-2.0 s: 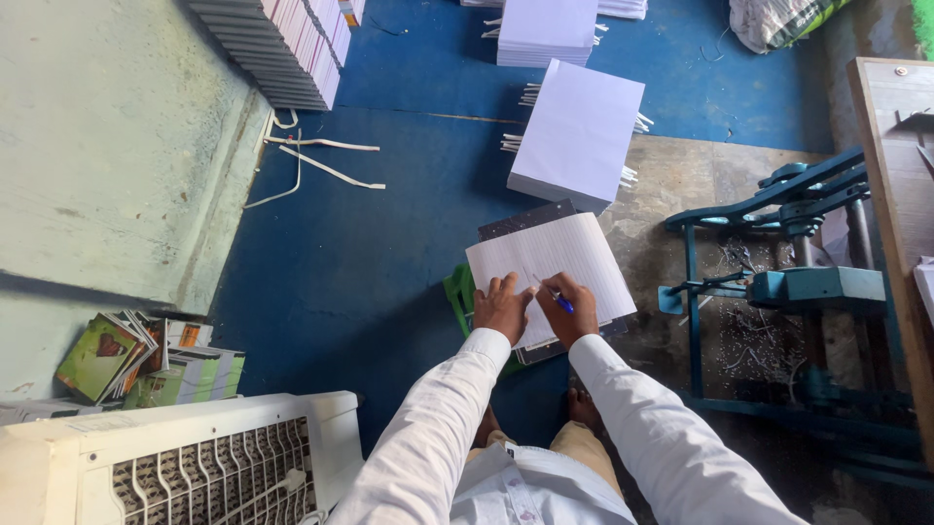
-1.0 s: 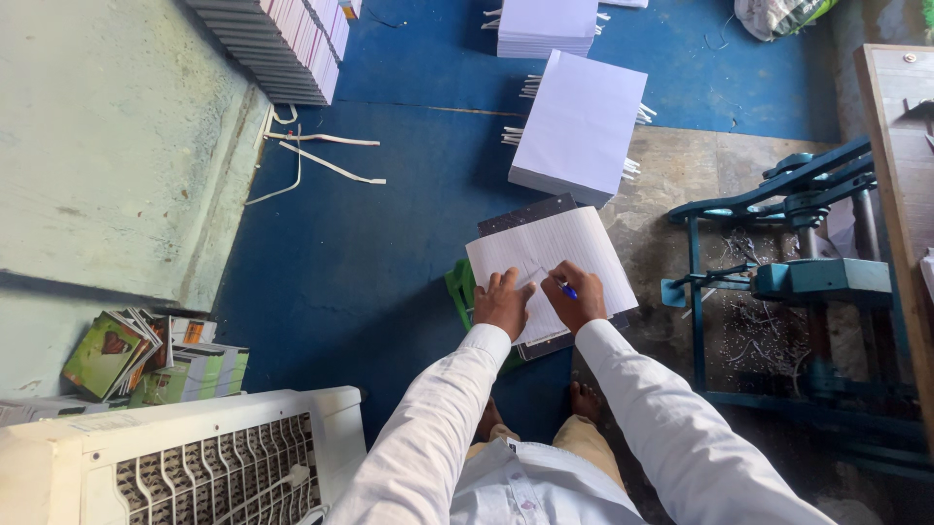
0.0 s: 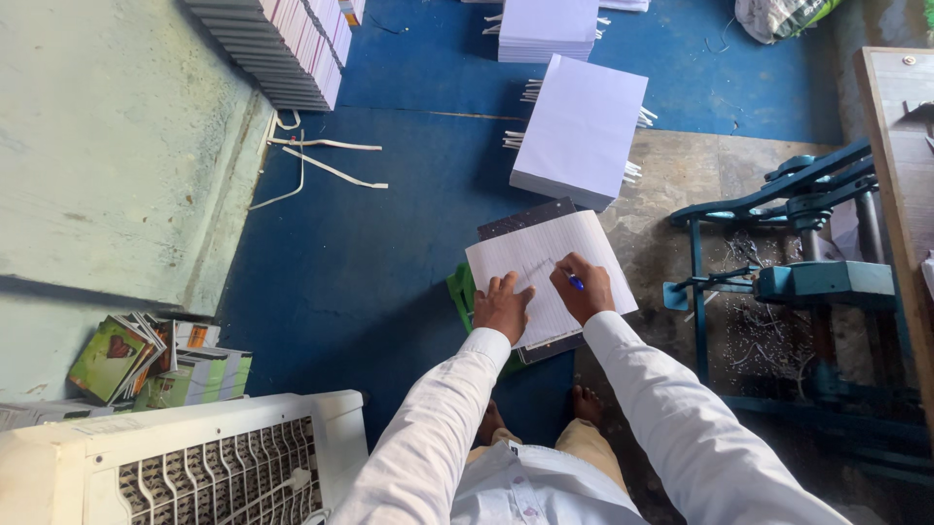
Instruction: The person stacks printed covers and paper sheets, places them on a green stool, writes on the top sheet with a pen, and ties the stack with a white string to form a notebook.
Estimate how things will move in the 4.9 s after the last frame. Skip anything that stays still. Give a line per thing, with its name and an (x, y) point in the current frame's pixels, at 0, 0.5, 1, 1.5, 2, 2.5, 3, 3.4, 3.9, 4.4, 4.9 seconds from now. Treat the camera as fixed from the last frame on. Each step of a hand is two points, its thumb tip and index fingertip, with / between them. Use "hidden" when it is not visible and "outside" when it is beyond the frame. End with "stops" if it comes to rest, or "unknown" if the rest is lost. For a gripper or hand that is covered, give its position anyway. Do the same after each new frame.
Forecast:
pen with blue cap: (571, 277) (578, 297) (614, 287) (669, 274) (788, 261) (932, 228) stops
left hand: (525, 316)/(533, 289) (525, 312)/(534, 287) (520, 304)/(526, 296) (525, 298)/(530, 293) (530, 305)/(535, 290) (557, 309)/(546, 292) (563, 312)/(547, 291) (560, 310)/(544, 290) (558, 311)/(544, 295) (543, 311)/(532, 291) (523, 305)/(498, 297)
right hand: (555, 272)/(561, 269) (564, 287)/(567, 282) (600, 288)/(601, 279) (662, 280)/(663, 286) (807, 243)/(803, 247) (932, 223)/outside outside (871, 200)/(885, 187) (647, 257)/(641, 240) (595, 300)/(597, 263) (593, 299)/(605, 265)

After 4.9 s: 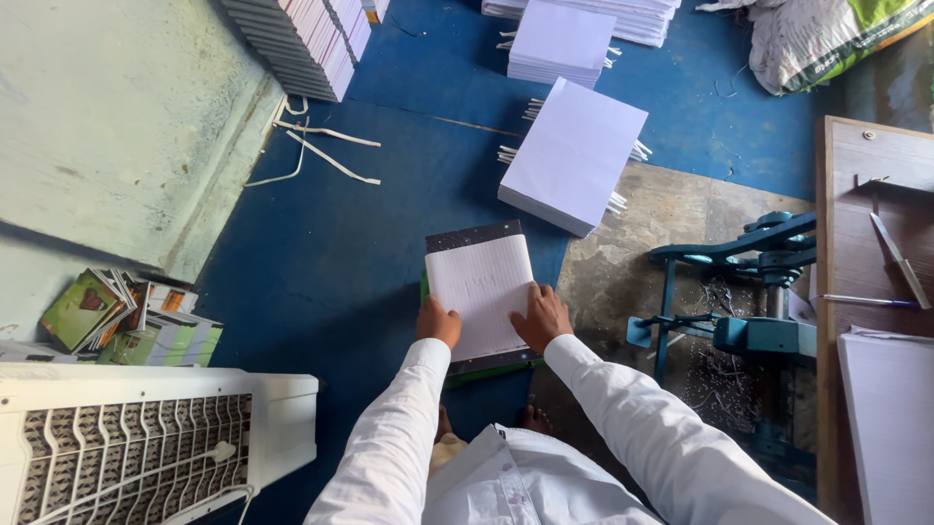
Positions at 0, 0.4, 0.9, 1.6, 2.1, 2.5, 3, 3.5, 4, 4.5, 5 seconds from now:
stack of dark covers and ruled sheets: (482, 298) (486, 296) (489, 296) (491, 299) (491, 298) (492, 298) (501, 300) stops
left hand: (454, 310)/(432, 298) (461, 295)/(433, 288) (465, 288)/(441, 289) (474, 290)/(448, 296) (474, 291)/(420, 284) (475, 287)/(427, 284) (417, 270)/(409, 289) (420, 308)/(423, 316) (438, 313)/(441, 306) (444, 321)/(439, 315) (420, 312)/(418, 317)
right hand: (512, 314)/(533, 282) (511, 310)/(544, 283) (512, 302)/(537, 295) (510, 298)/(540, 303) (509, 297)/(540, 304) (509, 297)/(537, 305) (553, 268)/(554, 289) (570, 279)/(559, 301) (549, 296)/(546, 300) (542, 287)/(533, 291) (543, 280)/(534, 285)

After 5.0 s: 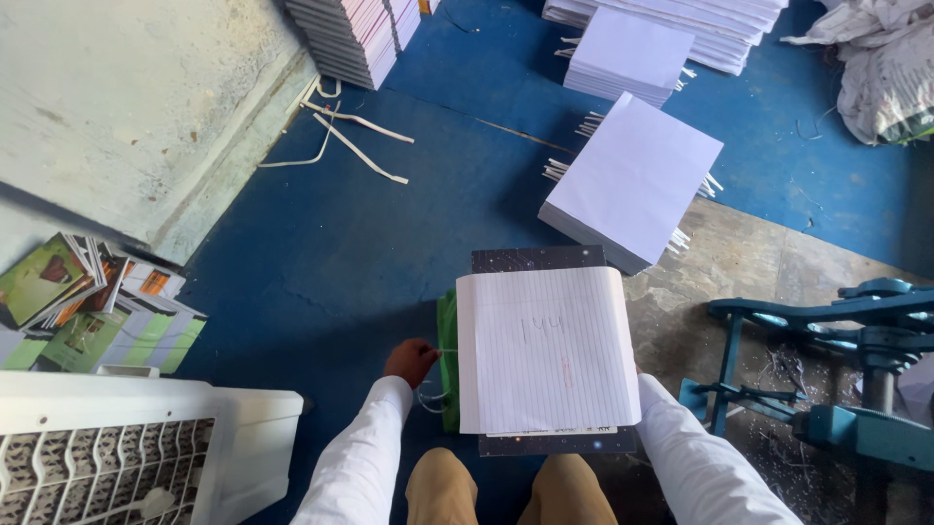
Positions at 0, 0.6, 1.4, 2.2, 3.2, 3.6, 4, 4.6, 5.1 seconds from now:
white string: (442, 351) (442, 353) (413, 360) (403, 356) (425, 358) (647, 331) (600, 347) (574, 314) (563, 287)
left hand: (437, 352)/(433, 357) (433, 355)/(429, 361) (391, 359)/(373, 360) (364, 342)/(349, 349) (414, 332)/(398, 347) (490, 333)/(479, 350) (549, 340)/(534, 355) (564, 346)/(575, 335) (570, 331)/(567, 322)
right hand: (597, 334)/(583, 337) (619, 318)/(602, 323) (635, 322)/(628, 333) (737, 298)/(731, 310) (835, 279)/(829, 301) (711, 283)/(690, 298) (610, 309)/(597, 307) (559, 289)/(550, 283) (556, 270)/(547, 268)

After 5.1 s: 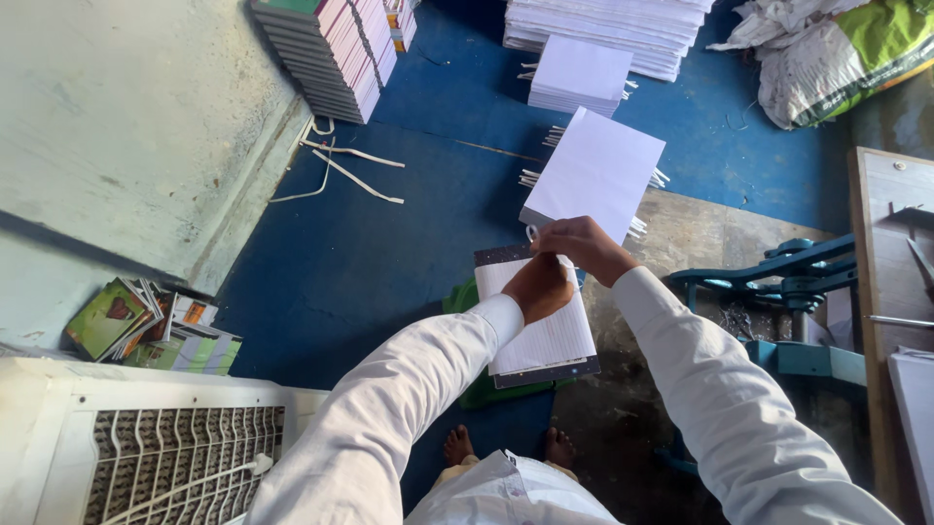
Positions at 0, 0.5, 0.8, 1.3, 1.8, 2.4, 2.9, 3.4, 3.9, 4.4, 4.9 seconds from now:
white string: (546, 251) (544, 249) (564, 258) (568, 262) (560, 250) (547, 266) (545, 286) (548, 292) (543, 304) (548, 298) (537, 292)
left hand: (554, 280)/(552, 275) (560, 285)/(552, 290) (553, 285)/(548, 288) (558, 282)/(550, 284) (558, 283)/(551, 284) (552, 284)/(554, 284) (560, 297)/(555, 289) (559, 297)/(559, 289) (551, 307)/(548, 295) (508, 290)/(511, 292) (488, 277)/(487, 281)
right hand: (540, 240)/(535, 240) (543, 227)/(536, 217) (566, 235)/(563, 226) (577, 274)/(586, 266) (581, 260)/(580, 260) (593, 262)/(587, 260) (539, 308)/(530, 309) (551, 326)/(547, 316) (554, 319)/(551, 307) (555, 310)/(554, 312) (561, 306)/(559, 312)

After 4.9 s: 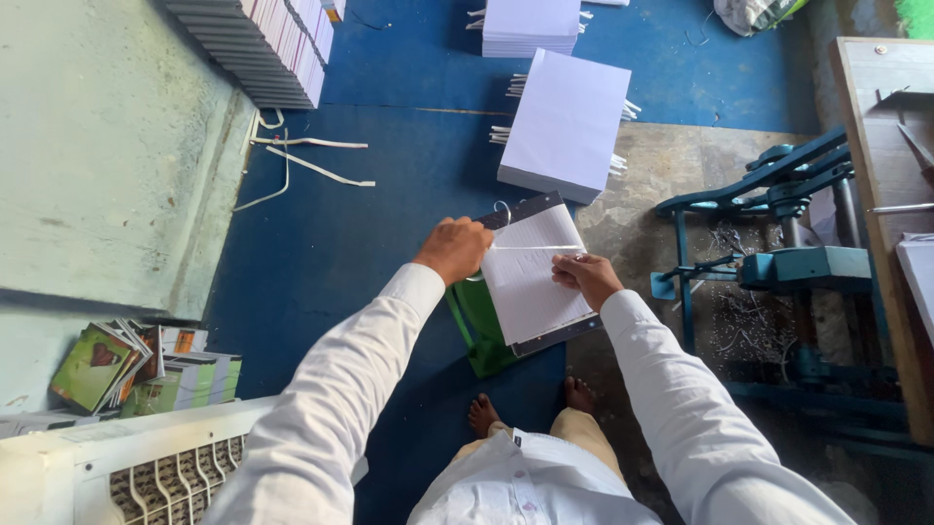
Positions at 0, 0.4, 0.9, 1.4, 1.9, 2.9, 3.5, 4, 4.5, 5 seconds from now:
white string: (533, 248) (532, 246) (545, 261) (531, 252) (515, 253) (524, 255) (532, 249) (531, 258) (521, 256) (509, 243)
left hand: (482, 243)/(481, 247) (484, 214)/(493, 214) (513, 268)/(520, 270) (514, 261)/(511, 268) (451, 249)/(449, 252) (519, 258)/(515, 258) (526, 258)/(526, 264) (530, 262)/(528, 267) (514, 261)/(512, 260) (464, 219)/(459, 227)
right hand: (558, 257)/(557, 264) (561, 261)/(559, 266) (569, 265)/(564, 270) (556, 251)/(550, 242) (547, 240)/(548, 248) (540, 247)/(535, 244) (543, 238)/(549, 238) (530, 267)/(537, 271) (558, 226)/(553, 241) (558, 221)/(561, 241)

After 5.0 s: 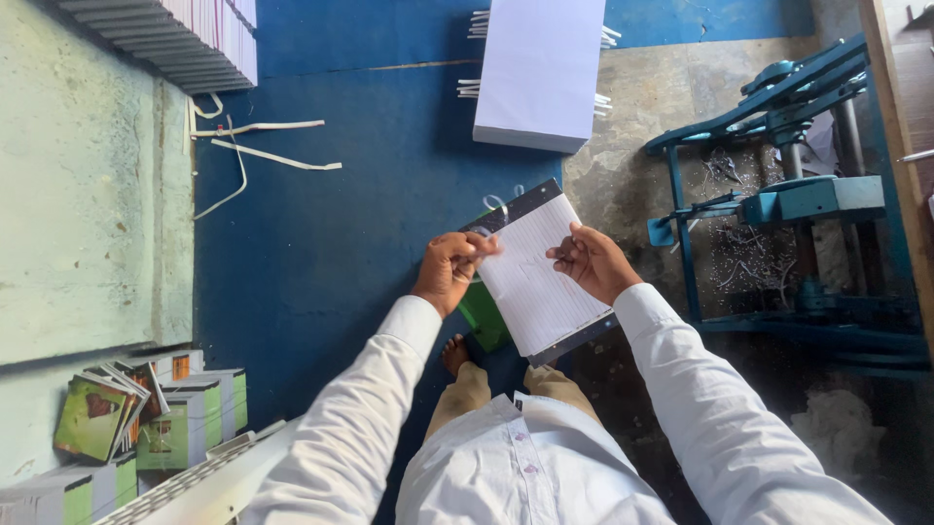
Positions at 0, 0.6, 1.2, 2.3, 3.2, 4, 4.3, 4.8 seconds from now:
stack of dark covers and ruled sheets: (543, 271) (546, 272) (541, 275) (545, 284) (531, 292) (533, 276) stops
white string: (525, 261) (534, 259) (530, 259) (541, 260) (566, 264) (529, 258) stops
left hand: (468, 244)/(464, 256) (522, 264)/(504, 268) (509, 261)/(493, 270) (538, 221)/(535, 223) (624, 235)/(631, 213) (526, 254)/(525, 254) stops
right hand: (576, 222)/(583, 246) (558, 213)/(570, 233) (547, 226)/(560, 247) (500, 297)/(513, 295) (511, 256)/(503, 244) (516, 215)/(528, 236) (518, 210)/(531, 232) (527, 214)/(530, 237)

